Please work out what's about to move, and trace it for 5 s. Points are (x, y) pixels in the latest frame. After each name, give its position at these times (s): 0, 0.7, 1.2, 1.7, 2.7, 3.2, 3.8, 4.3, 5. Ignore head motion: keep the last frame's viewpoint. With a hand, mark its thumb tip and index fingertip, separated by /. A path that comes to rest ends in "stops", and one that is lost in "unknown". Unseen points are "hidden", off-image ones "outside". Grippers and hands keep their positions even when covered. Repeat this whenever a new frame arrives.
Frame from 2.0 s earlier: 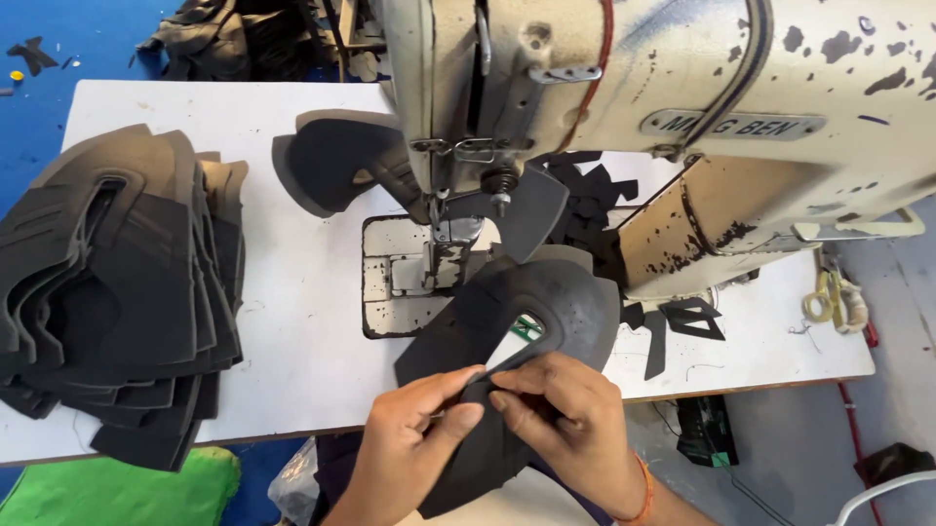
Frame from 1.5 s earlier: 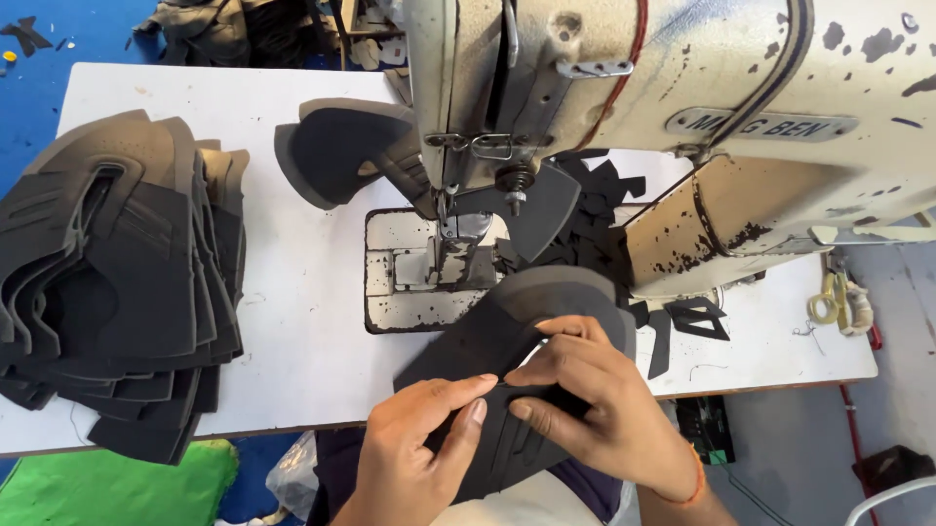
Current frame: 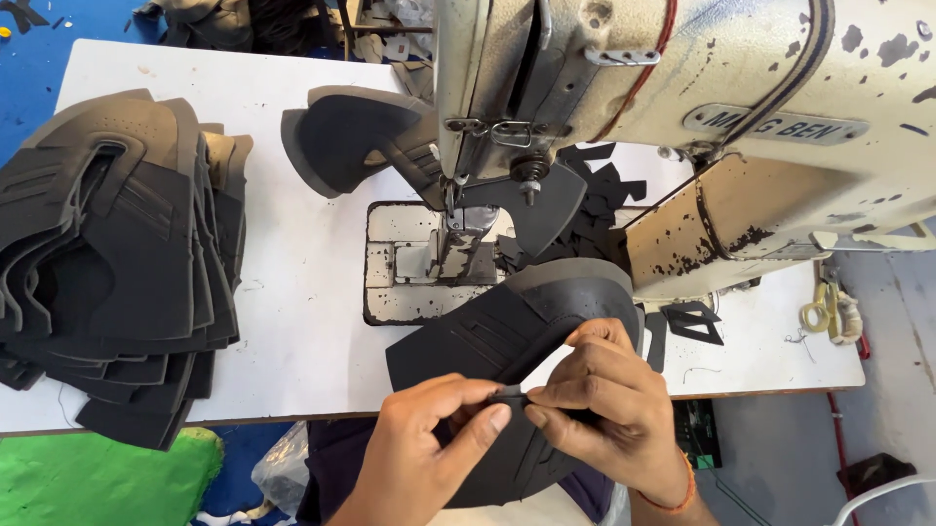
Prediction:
black shoe upper: (519, 358) (541, 354) (547, 373) (564, 379) (464, 259) (471, 263) (483, 257) (477, 261) (466, 259)
black shoe upper: (383, 143) (383, 143) (383, 143) (383, 143) (383, 143) (383, 143) (396, 155) (397, 30) (422, 63)
small black fabric strip: (506, 397) (517, 403) (520, 420) (542, 410) (454, 259) (449, 269) (452, 268) (451, 271) (450, 252)
left hand: (501, 412)/(497, 394) (510, 419)/(504, 405) (513, 425)/(500, 413) (536, 420)/(528, 411) (447, 214)/(450, 216) (453, 223)/(455, 222) (454, 224)/(450, 223) (448, 223)/(447, 217) (448, 209)/(447, 201)
right hand: (528, 410)/(540, 401) (561, 422)/(554, 390) (542, 430)/(558, 420) (565, 432)/(588, 420) (484, 227)/(479, 197) (565, 233)/(563, 205) (622, 204)/(627, 182) (520, 131)/(524, 131) (464, 265)/(477, 231)

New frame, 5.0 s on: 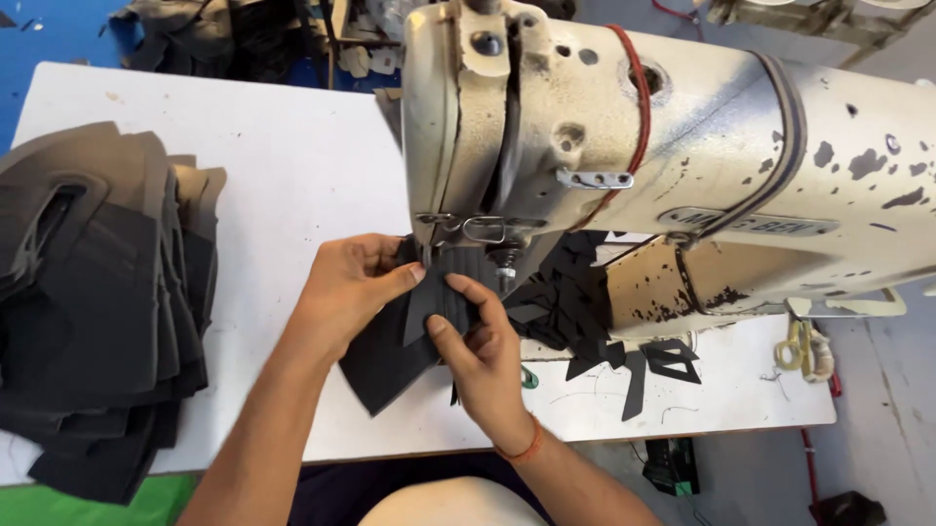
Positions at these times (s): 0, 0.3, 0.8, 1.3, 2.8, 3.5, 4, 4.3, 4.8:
black shoe upper: (436, 314) (432, 303) (428, 292) (410, 277) (408, 249) (410, 243) (421, 319) (407, 329) (398, 336)
small black fabric strip: (420, 307) (422, 298) (420, 288) hidden hidden hidden hidden hidden hidden
left hand: (417, 263)/(417, 253) (421, 269)/(419, 267) (422, 274)/(416, 256) (414, 246)/(417, 223) (410, 240)/(389, 229) (411, 237)/(392, 222) (426, 267)/(414, 263) (422, 264)/(413, 267) (415, 253)/(418, 255)
right hand: (434, 322)/(448, 282) (435, 317)/(452, 274) (438, 297)/(452, 258) (448, 262)/(449, 252) (449, 311)/(456, 262) (442, 317)/(462, 264) (509, 269)/(528, 266) (459, 306)/(447, 271) (450, 293)/(447, 257)

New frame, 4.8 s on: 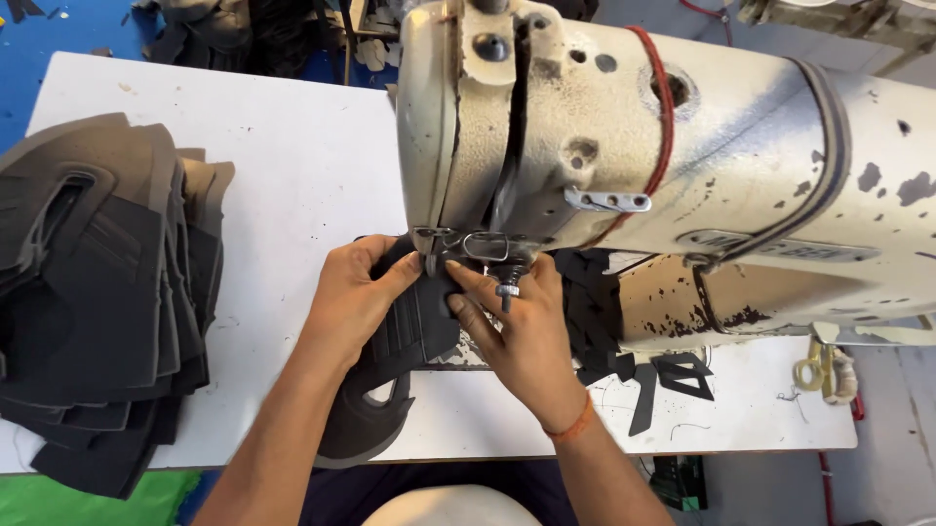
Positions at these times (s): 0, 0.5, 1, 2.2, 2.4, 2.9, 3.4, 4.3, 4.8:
black shoe upper: (398, 343) (402, 328) (389, 313) (360, 195) (359, 190) (355, 174) (362, 192) (384, 246) (384, 246)
left hand: (420, 256)/(423, 257) (417, 247)/(409, 249) (414, 227)/(410, 231) (429, 256)/(440, 272) (417, 240)/(429, 252) (416, 233)/(426, 227) (416, 241)/(427, 237) (379, 243)/(375, 236) unknown
right hand: (454, 301)/(452, 263) (458, 312)/(454, 285) (451, 305)/(450, 292) (513, 344)/(512, 328) (487, 320)/(468, 274) (595, 316)/(603, 290) (733, 322)/(793, 331) (468, 404)/(470, 395) (464, 410)/(467, 402)

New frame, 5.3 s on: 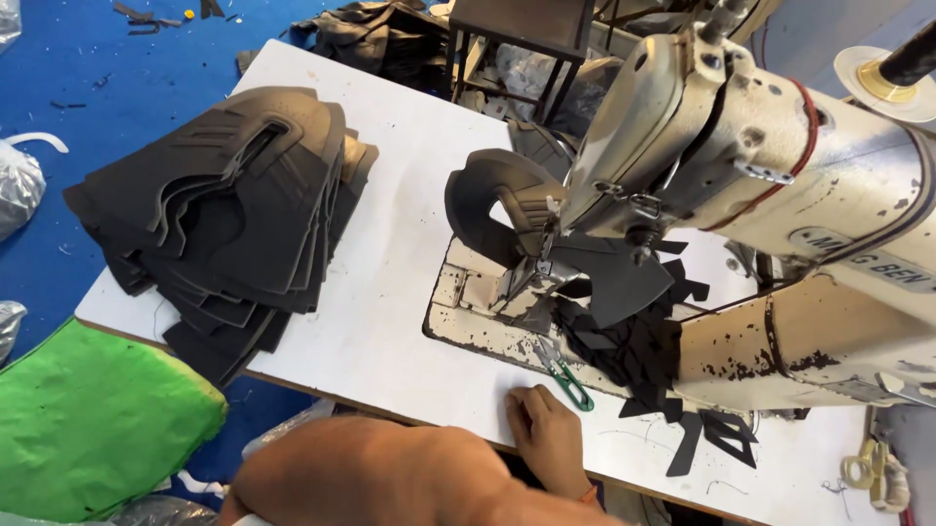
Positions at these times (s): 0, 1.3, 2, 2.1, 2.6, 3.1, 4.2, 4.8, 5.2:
black shoe upper: (227, 187) (487, 309) (427, 390) (424, 372) (480, 364) (503, 397) (532, 406) (531, 408) (529, 417)
small black fabric strip: hidden hidden hidden hidden (466, 451) (460, 451) (508, 445) (504, 449) (502, 454)
right hand: (510, 402)/(514, 397) (493, 372)/(481, 359) (656, 337)/(659, 338) (671, 341)/(674, 337) (470, 434)/(469, 425) (504, 418)/(514, 372) (543, 431)/(549, 408) (542, 435)/(552, 420) (556, 436)/(555, 389)

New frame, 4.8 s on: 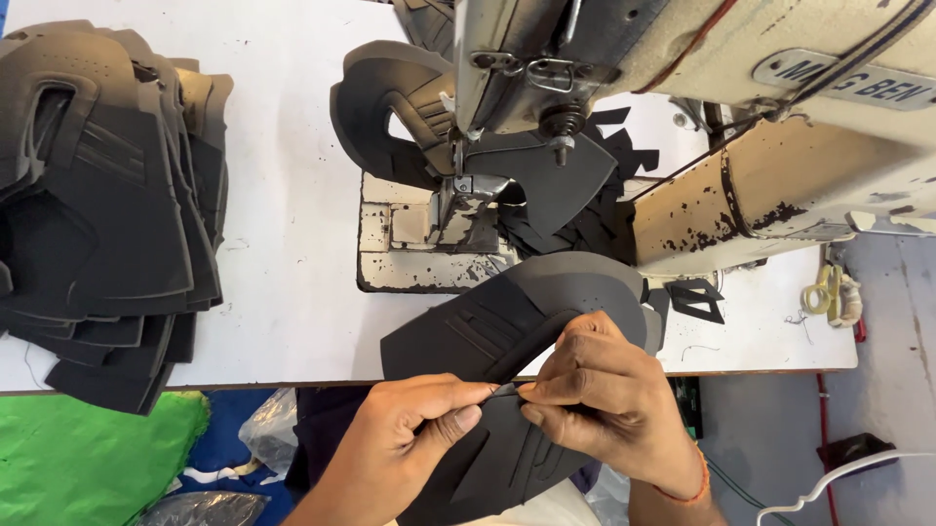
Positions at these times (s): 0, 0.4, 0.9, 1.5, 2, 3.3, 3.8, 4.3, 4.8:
black shoe upper: (417, 117) (417, 117) (417, 117) (417, 117) (417, 117) (417, 117) (417, 117) (368, 130) (437, 8)
black shoe upper: (512, 358) (514, 368) (549, 359) (539, 370) (577, 226) (483, 231) (497, 224) (487, 225) (481, 223)
small black fabric strip: (486, 441) (485, 449) (499, 441) (501, 455) (496, 279) (462, 236) (463, 228) stops
left hand: (482, 415)/(490, 395) (491, 410)/(489, 409) (503, 416)/(494, 402) (510, 409)/(507, 399) (504, 238)/(498, 233) (461, 182)/(459, 183) (462, 178)/(461, 170) (458, 166)/(459, 161) (460, 176)/(459, 176)
right hand: (526, 417)/(535, 399) (543, 415)/(532, 362) (553, 431)/(546, 387) (549, 421)/(545, 396) (529, 250)/(529, 211) (586, 224)/(598, 182) (759, 199)/(770, 191) (442, 132)/(383, 82) (572, 176)/(575, 158)

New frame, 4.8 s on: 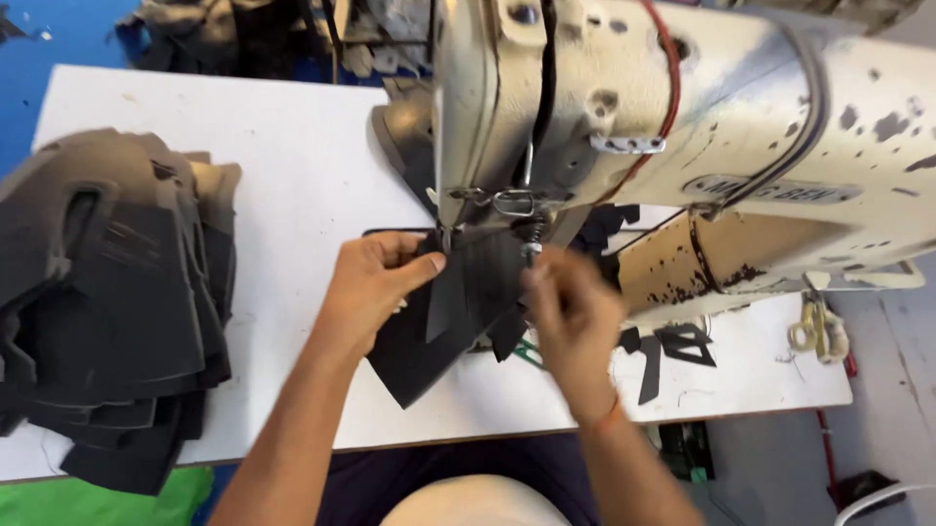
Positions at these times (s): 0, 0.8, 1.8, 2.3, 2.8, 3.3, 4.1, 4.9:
black shoe upper: (461, 300) (452, 302) (436, 276) (421, 251) (435, 246) (426, 236) (434, 234) (419, 318)
small black fabric strip: (445, 300) (443, 295) (433, 262) hidden hidden hidden hidden hidden
left hand: (439, 259)/(438, 257) (441, 268)/(441, 259) (437, 261)/(436, 224) (437, 234)/(440, 202) (440, 252)/(421, 240) (432, 235)/(413, 231) (424, 221)/(381, 180) (440, 259)/(430, 262)
right hand: (538, 256)/(540, 240) (462, 305)/(479, 268) (464, 269)/(471, 237) (466, 247)/(468, 249) (470, 311)/(481, 261) (467, 294)/(474, 250) (469, 288)/(483, 243) (478, 286)/(465, 253)

